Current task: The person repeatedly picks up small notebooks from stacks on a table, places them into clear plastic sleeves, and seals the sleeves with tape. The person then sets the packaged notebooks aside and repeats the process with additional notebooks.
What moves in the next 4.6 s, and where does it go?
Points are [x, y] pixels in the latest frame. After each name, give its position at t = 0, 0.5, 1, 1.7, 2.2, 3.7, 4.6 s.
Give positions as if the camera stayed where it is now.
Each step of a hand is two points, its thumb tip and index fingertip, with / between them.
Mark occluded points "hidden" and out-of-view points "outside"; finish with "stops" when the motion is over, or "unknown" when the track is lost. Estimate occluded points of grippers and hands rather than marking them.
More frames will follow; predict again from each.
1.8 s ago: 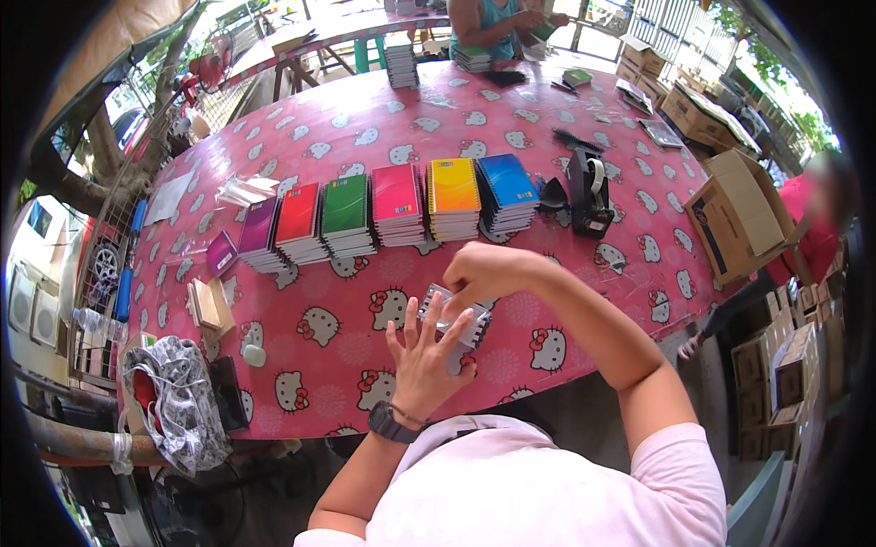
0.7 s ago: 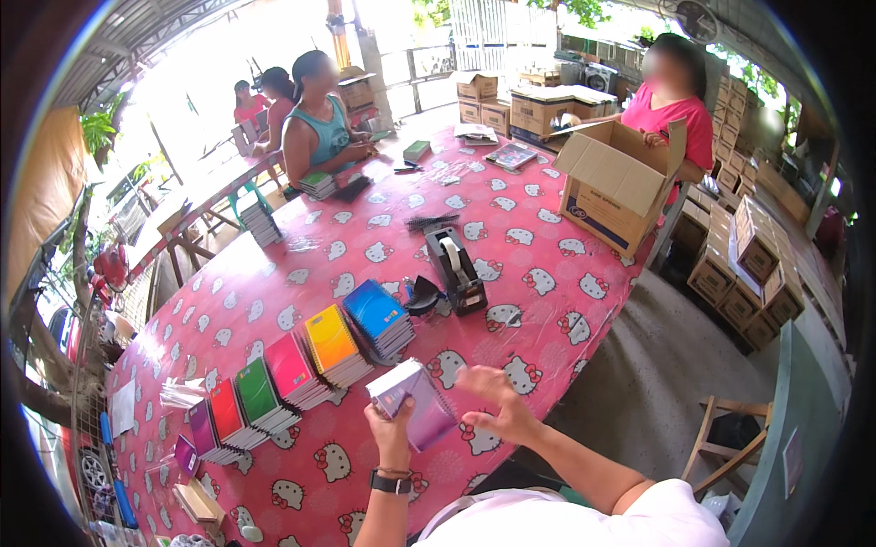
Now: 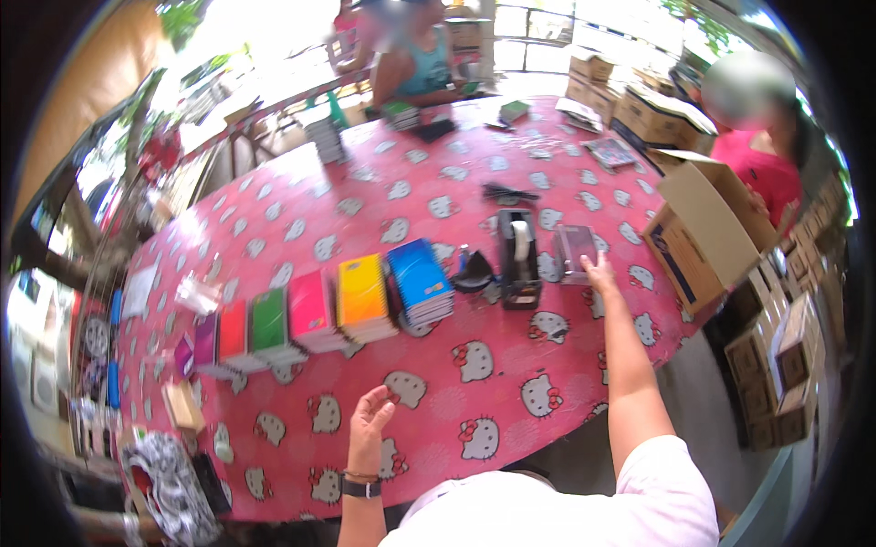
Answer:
clear plastic sleeve: [152, 354] [152, 354] [158, 343] [242, 458] [414, 406] [307, 414] [335, 429]
left hand: [393, 404]/[388, 388] [289, 477]/[284, 468] outside [310, 460]/[281, 416] [341, 404]/[347, 402] [339, 410]/[328, 398] [359, 422]/[349, 404]
right hand: [586, 256]/[609, 247] [249, 399]/[246, 396] [187, 355]/[185, 343] [283, 400]/[285, 389] [448, 353]/[443, 343] [358, 357]/[357, 356] [358, 436]/[366, 390]

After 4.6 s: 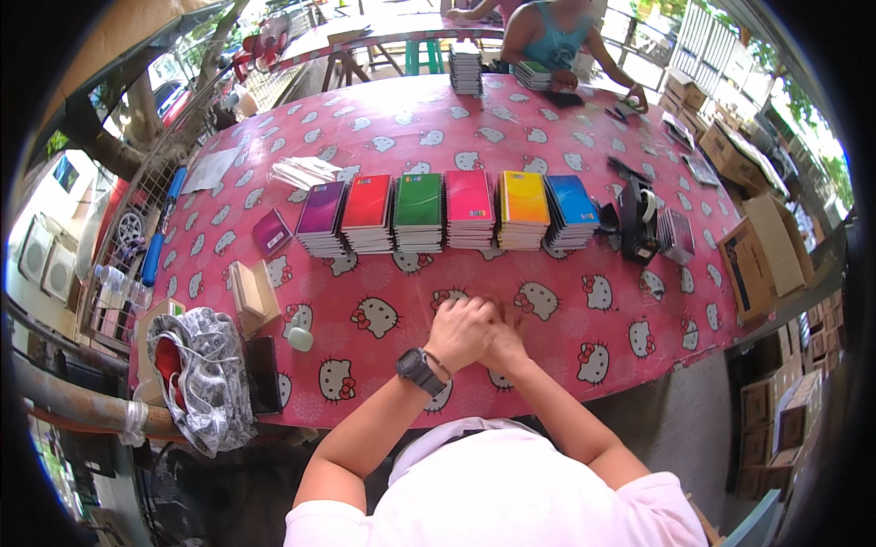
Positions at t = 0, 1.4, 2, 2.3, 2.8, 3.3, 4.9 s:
purple spiral notebook: [320, 208] [470, 315] [475, 331] [475, 326] [463, 350] [477, 360] [472, 361]
red spiral notebook: [367, 201] [367, 201] [372, 196] [374, 204] [489, 321] [482, 325] hidden
green spiral notebook: [419, 200] [419, 200] [419, 200] [419, 200] [419, 200] [426, 192] [479, 321]
left hand: [487, 326]/[482, 305] [469, 314]/[476, 307] [482, 335]/[476, 316] [480, 330]/[477, 315] [464, 305]/[477, 316] [475, 326]/[471, 319] [472, 321]/[468, 322]
right hand: [464, 348]/[482, 303] [461, 286]/[448, 278] [353, 230]/[347, 224] [406, 182]/[400, 179] [485, 297]/[475, 295] [415, 228]/[404, 205] [501, 195]/[499, 182]

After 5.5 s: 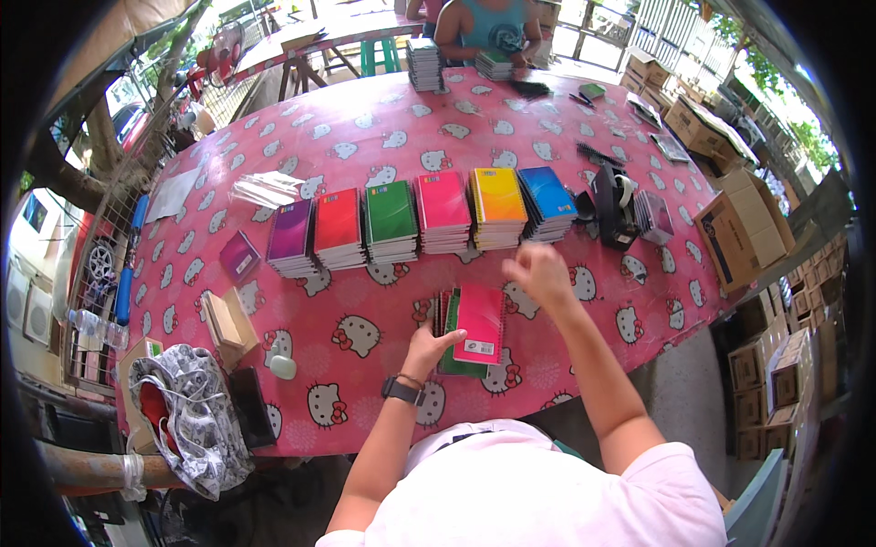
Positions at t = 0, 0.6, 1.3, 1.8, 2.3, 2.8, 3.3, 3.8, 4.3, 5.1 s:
clear plastic sleeve: hidden hidden hidden hidden hidden [451, 284] [451, 284] [509, 338] [511, 317] [480, 319]
green spiral notebook: [453, 350] [450, 351] [467, 371] [470, 371] hidden hidden hidden hidden hidden hidden
pink spiral notebook: [479, 324] [477, 326] [500, 329] hidden hidden hidden hidden hidden hidden hidden
yellow spiral notebook: [498, 196] [494, 188] [467, 325] [461, 329] [472, 305] hidden hidden hidden hidden hidden
blue spiral notebook: [547, 193] [547, 193] [547, 193] [494, 303] [481, 335] [480, 340] [479, 333] [478, 325] [457, 315] [462, 318]
left hand: [463, 329]/[451, 323] [462, 332]/[450, 323] [460, 328]/[450, 321] [431, 304]/[458, 313] [466, 347]/[451, 298] [483, 350]/[458, 300] [481, 356]/[461, 313] [486, 326]/[467, 299] [463, 309]/[451, 311] [458, 310]/[424, 301]
right hand: [503, 272]/[520, 267] [496, 207]/[500, 201] [550, 216]/[554, 195] [510, 272]/[494, 253] [493, 345]/[493, 296] [481, 350]/[489, 298] [477, 356]/[485, 307] [504, 351]/[502, 304] [532, 316]/[542, 293] [472, 360]/[465, 343]

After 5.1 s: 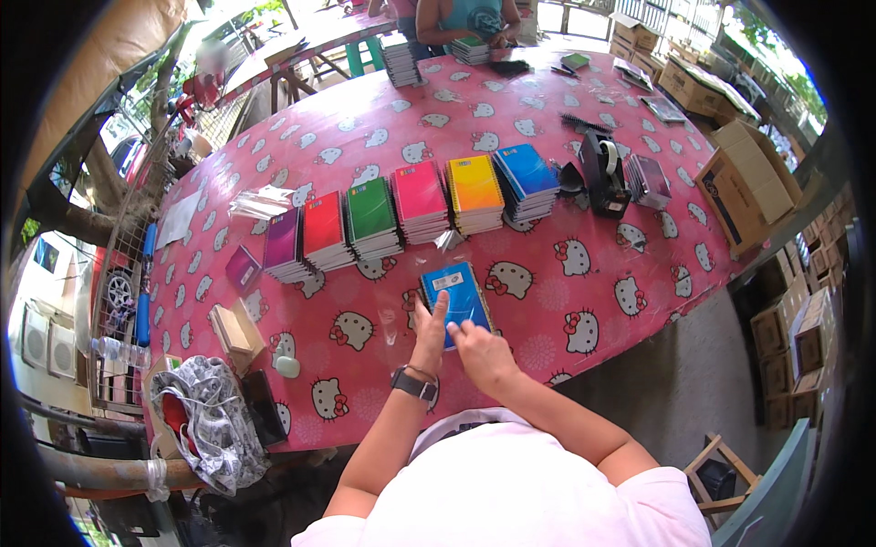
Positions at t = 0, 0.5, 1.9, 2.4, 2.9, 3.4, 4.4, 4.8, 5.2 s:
blue spiral notebook: [456, 304] [462, 303] [462, 305] [465, 304] [466, 308] stops
left hand: [447, 296]/[418, 290] [459, 309]/[428, 289] [457, 334]/[435, 309] [446, 304]/[431, 297] [442, 313]/[439, 302] [415, 311]/[384, 292] [450, 297]/[444, 264] [456, 332]/[449, 297] [461, 329]/[440, 285]
right hand: [463, 345]/[455, 329] [461, 243]/[472, 219] [471, 313]/[488, 284] [471, 312]/[483, 275] [478, 315]/[477, 276] [478, 313]/[474, 276] [459, 298]/[469, 300] [475, 307]/[464, 300] [483, 335]/[471, 272]

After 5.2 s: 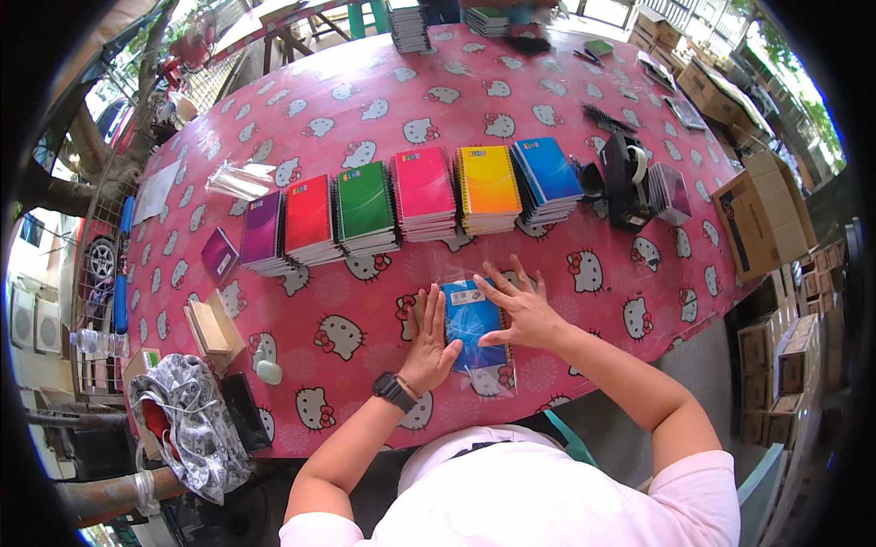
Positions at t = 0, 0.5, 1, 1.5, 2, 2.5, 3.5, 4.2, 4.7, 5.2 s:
clear plastic sleeve: [474, 321] [472, 322] [471, 325] [469, 321] [474, 322] [475, 317] [457, 321] [459, 317] [452, 321] [463, 320]
blue spiral notebook: [474, 323] [472, 324] [470, 325] [469, 322] [473, 321] [475, 319] [431, 315] hidden hidden hidden
strip of clear tape: hidden hidden hidden [640, 185] [494, 276] hidden hidden hidden hidden hidden
strip of clear tape: hidden hidden hidden hidden hidden hidden hidden hidden [626, 181] [456, 303]
left hand: [460, 342]/[441, 293] [470, 344]/[469, 297] [469, 346]/[467, 294] [468, 344]/[462, 292] [472, 341]/[470, 288] [445, 343]/[431, 302] [454, 383]/[429, 343] [442, 384]/[473, 336] [435, 387]/[467, 343] [444, 388]/[481, 340]
right hand: [482, 349]/[475, 279] [470, 360]/[464, 275] [482, 359]/[483, 273] [648, 187]/[661, 181] [505, 271]/[508, 253] [520, 335]/[523, 305] [509, 360]/[492, 334] [504, 372]/[467, 356] [630, 188]/[633, 193] [461, 309]/[479, 311]

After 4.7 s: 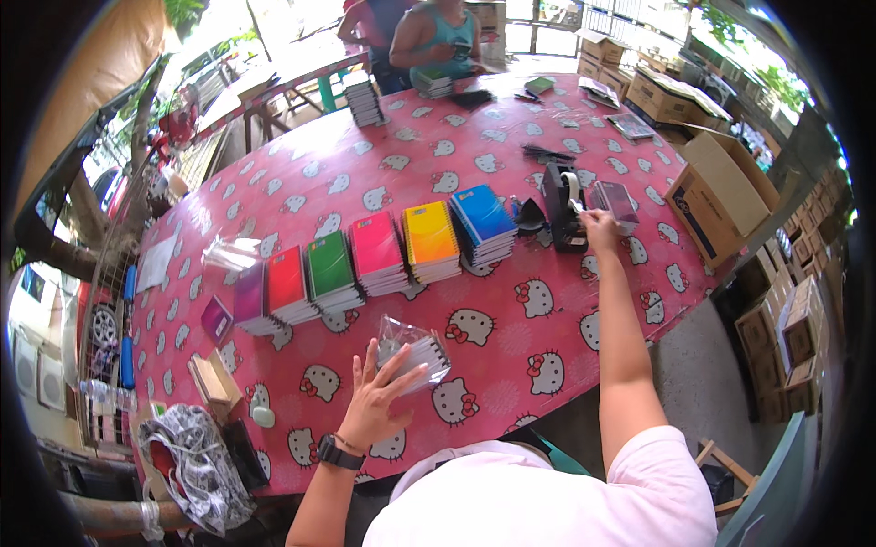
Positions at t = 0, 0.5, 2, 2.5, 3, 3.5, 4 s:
strip of clear tape: [576, 208] [410, 337] hidden hidden hidden hidden hidden
strip of clear tape: hidden hidden hidden hidden hidden [588, 253] [406, 343]
left hand: [406, 415]/[426, 372] [414, 416]/[438, 368] [421, 382]/[421, 359] [406, 362]/[376, 329] [446, 402]/[425, 362] [452, 403]/[430, 363] [456, 400]/[433, 352]
right hand: [581, 213]/[585, 218] [413, 341]/[432, 342] [433, 382]/[419, 364] [417, 354]/[422, 340] [568, 222]/[570, 215] [584, 251]/[584, 258] [421, 362]/[422, 323]

